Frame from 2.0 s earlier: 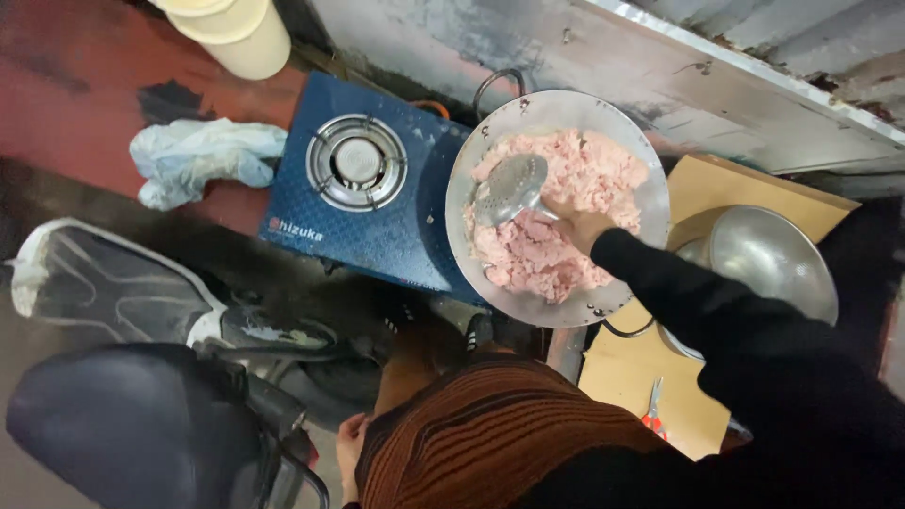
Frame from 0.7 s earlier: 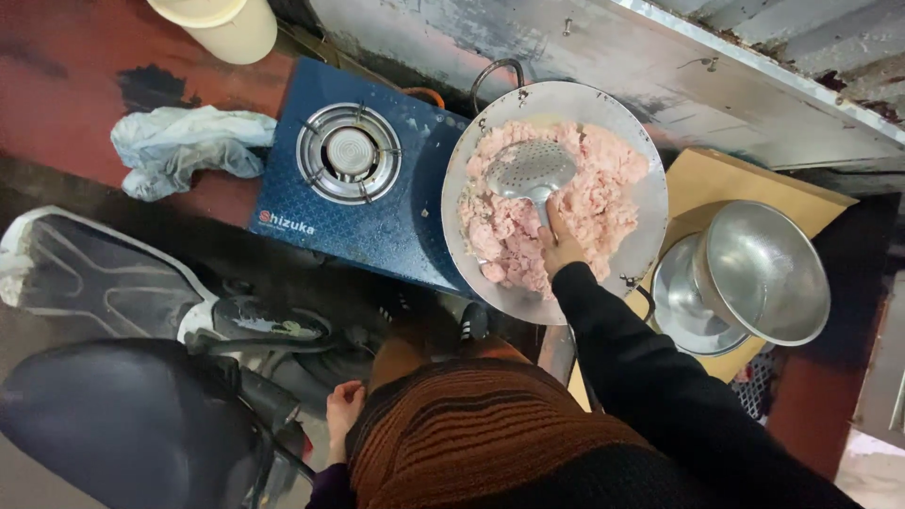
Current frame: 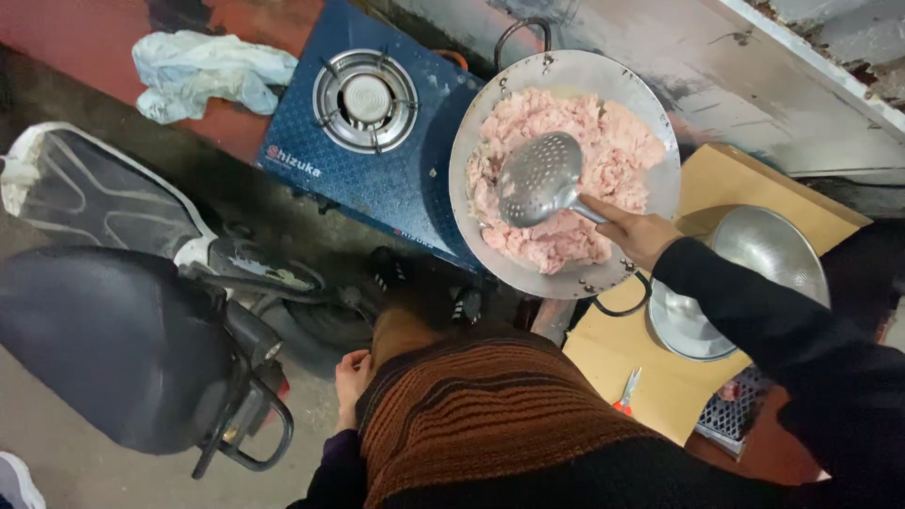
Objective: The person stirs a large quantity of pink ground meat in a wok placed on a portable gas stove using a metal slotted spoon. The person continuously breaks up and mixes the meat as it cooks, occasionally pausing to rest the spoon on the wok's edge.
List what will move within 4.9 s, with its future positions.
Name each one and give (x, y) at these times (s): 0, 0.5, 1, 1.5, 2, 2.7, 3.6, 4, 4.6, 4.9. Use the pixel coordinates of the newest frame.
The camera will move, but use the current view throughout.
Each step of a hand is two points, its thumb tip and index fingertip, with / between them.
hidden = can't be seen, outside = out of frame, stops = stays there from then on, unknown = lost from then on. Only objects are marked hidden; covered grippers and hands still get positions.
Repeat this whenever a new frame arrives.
metal slotted spoon: (542, 180) (508, 186) (493, 176) (506, 158) (640, 289) (604, 208) (588, 123) (666, 95) (694, 127) (700, 131)
pink ground meat: (563, 180) (551, 186) (539, 202) (607, 201) (607, 201) (614, 222) (601, 178) (614, 170) (580, 173) (587, 173)
left hand: (373, 350)/(367, 345) (376, 361)/(372, 359) (380, 355)/(377, 351) (640, 328)/(586, 200) (554, 336)/(502, 375) (658, 441)/(604, 451) (629, 347)/(584, 364) (640, 355)/(582, 354) (665, 316)/(642, 319) (671, 325)/(640, 328)
right hand: (598, 223)/(584, 195) (567, 221)/(543, 194) (534, 184)/(509, 171) (448, 227)/(441, 199) (451, 279)/(436, 277) (576, 146)/(564, 147) (528, 146)/(527, 158) (579, 124)/(577, 140) (637, 143)/(623, 143) (637, 147)/(627, 147)

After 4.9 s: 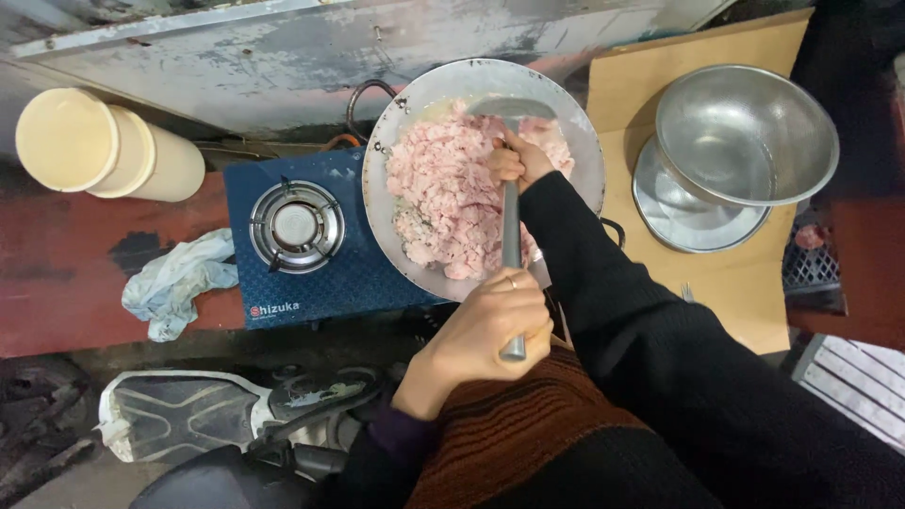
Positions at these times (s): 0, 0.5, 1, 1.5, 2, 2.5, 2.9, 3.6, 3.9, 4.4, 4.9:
metal slotted spoon: (511, 112) (513, 121) (466, 145) (472, 163) (462, 211) (452, 215) (522, 183) (550, 181) (604, 101) (536, 119) (484, 162)
pink ground meat: (470, 188) (467, 182) (474, 182) (480, 195) (493, 189) (491, 189) (495, 197) (499, 194) (493, 193) (475, 191) (493, 194)
left hand: (548, 326)/(526, 343) (573, 433)/(528, 443) (538, 354)/(507, 388) (540, 442)/(491, 477) (549, 474)/outside (561, 455)/(520, 498) (604, 481)/outside (652, 463)/(595, 486) (656, 391)/(621, 406) (608, 331)/(583, 354) (557, 431)/(527, 471)
right hand: (506, 129)/(492, 139) (512, 141)/(514, 156) (466, 165)/(466, 182) (465, 168)/(473, 186) (439, 218)/(443, 239) (435, 216)/(445, 237) (494, 188)/(496, 201) (519, 177)/(525, 194) (580, 109)/(581, 134) (544, 127)/(541, 147) (473, 166)/(473, 186)

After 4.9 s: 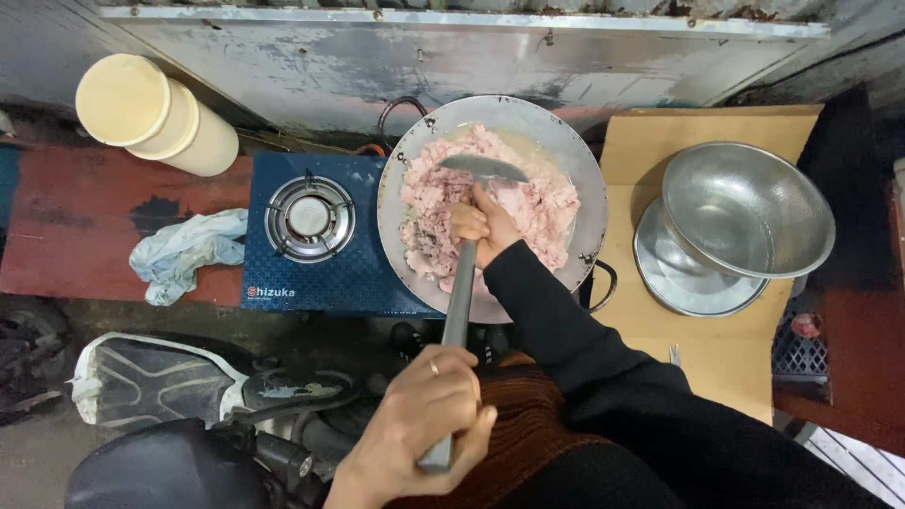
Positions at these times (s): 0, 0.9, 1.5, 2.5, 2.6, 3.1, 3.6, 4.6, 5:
metal slotted spoon: (482, 170) (480, 159) (442, 217) (476, 206) (473, 204) (455, 196) (475, 175) (478, 135) (508, 153)
pink ground meat: (489, 208) (467, 219) (452, 248) (466, 231) (468, 226) (466, 230) (483, 203) (510, 208) (523, 215)
left hand: (494, 403)/(460, 437) (466, 338)/(429, 378) (432, 401)/(388, 454) (502, 368)/(469, 412) (494, 366)/(459, 412) (455, 378)/(409, 390) (460, 374)/(412, 390) (513, 301)/(483, 332) (520, 342)/(474, 382)
right hand: (478, 183)/(474, 200) (483, 157)/(493, 179) (444, 174)/(446, 191) (454, 165)/(456, 181) (454, 164)/(458, 179) (470, 165)/(478, 185) (486, 190)/(474, 196) (457, 148)/(455, 163) (474, 165)/(480, 179)

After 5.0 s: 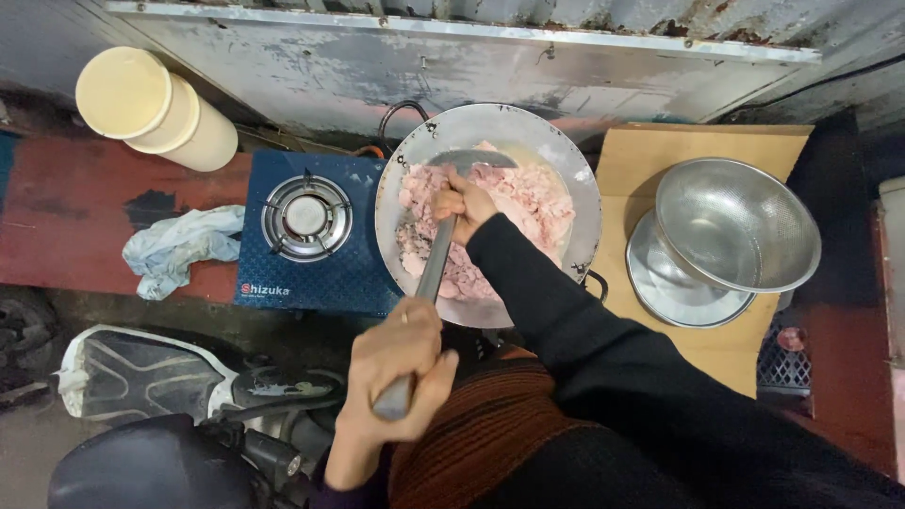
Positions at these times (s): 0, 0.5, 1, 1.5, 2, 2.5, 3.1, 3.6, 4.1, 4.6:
metal slotted spoon: (471, 163) (483, 152) (489, 157) (557, 173) (576, 207) (560, 185) (537, 188) (484, 153) (462, 199) (464, 195)
pink ground meat: (484, 223) (472, 205) (474, 207) (472, 212) (496, 203) (491, 206) (474, 207) (457, 219) (456, 233) (462, 233)
left hand: (451, 346)/(404, 383) (477, 346)/(431, 374) (499, 344)/(477, 363) (535, 362)/(502, 365) (554, 384)/(510, 399) (546, 359)/(513, 379) (530, 338)/(501, 355) (479, 306)/(451, 322) (466, 394)/(433, 424) (515, 374)/(493, 392)
right hand: (449, 172)/(454, 186) (476, 175)/(474, 192) (481, 176)/(478, 191) (554, 184)/(552, 210) (559, 215)/(558, 235) (545, 195)/(547, 215) (531, 191)/(535, 215) (488, 149)/(494, 173) (474, 196)/(478, 218) (477, 194)/(480, 213)

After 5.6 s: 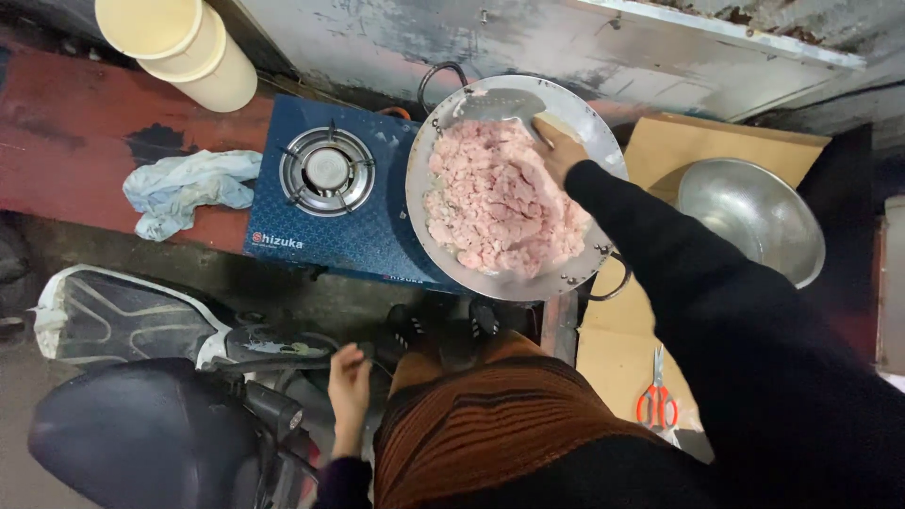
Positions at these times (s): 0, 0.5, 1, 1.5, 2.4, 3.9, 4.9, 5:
metal slotted spoon: (505, 107) (482, 158) (518, 187) (475, 147) (533, 195) (541, 194) (537, 272) (529, 269)
pink ground meat: (503, 195) (507, 197) (508, 189) (508, 189) (512, 185) (513, 182) stops
left hand: (367, 363)/(355, 347) (364, 373)/(358, 360) (368, 360)/(363, 345) (381, 375)/(374, 362) (390, 352)/(388, 337) (393, 348)/(391, 335) (384, 347)/(383, 333) (382, 349)/(381, 335)
right hand: (533, 143)/(532, 119) (522, 191)/(511, 162) (566, 220)/(553, 194) (508, 167)/(494, 148) (590, 229)/(572, 202) (580, 233)/(571, 207) (579, 317)/(573, 295) (567, 312)/(562, 290)

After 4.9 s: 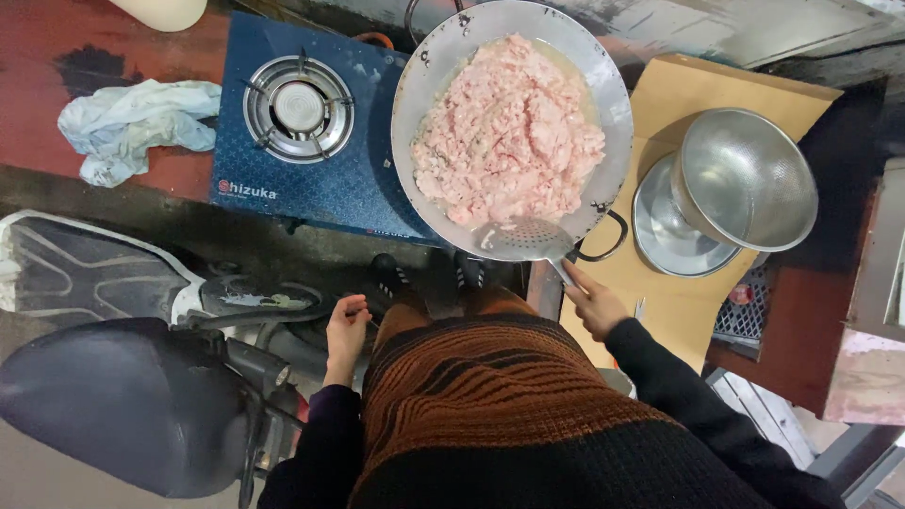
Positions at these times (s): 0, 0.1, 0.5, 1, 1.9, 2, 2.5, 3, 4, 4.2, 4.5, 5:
metal slotted spoon: (526, 240) (518, 236) (548, 230) (550, 209) (527, 211) (522, 215) (554, 205) (558, 198) (523, 182) (512, 186) (552, 199) (495, 106)
left hand: (364, 313)/(362, 298) (362, 315)/(360, 301) (359, 319)/(357, 305) (366, 322)/(363, 308) (375, 316)/(373, 302) (374, 313)/(372, 299) (366, 305)/(365, 292) (373, 299)/(373, 286) (372, 309)/(371, 295) (379, 306)/(378, 292) (379, 303)/(379, 291) (377, 315)/(374, 302)
right hand: (568, 289)/(563, 265) (556, 284)/(551, 259) (595, 284)/(590, 258) (593, 235)/(583, 211) (584, 244)/(576, 218) (571, 243)/(561, 215) (603, 244)/(597, 219) (601, 224)/(592, 203) (568, 230)/(561, 200) (556, 224)/(549, 197) (601, 245)/(594, 215) (556, 145)/(538, 110)

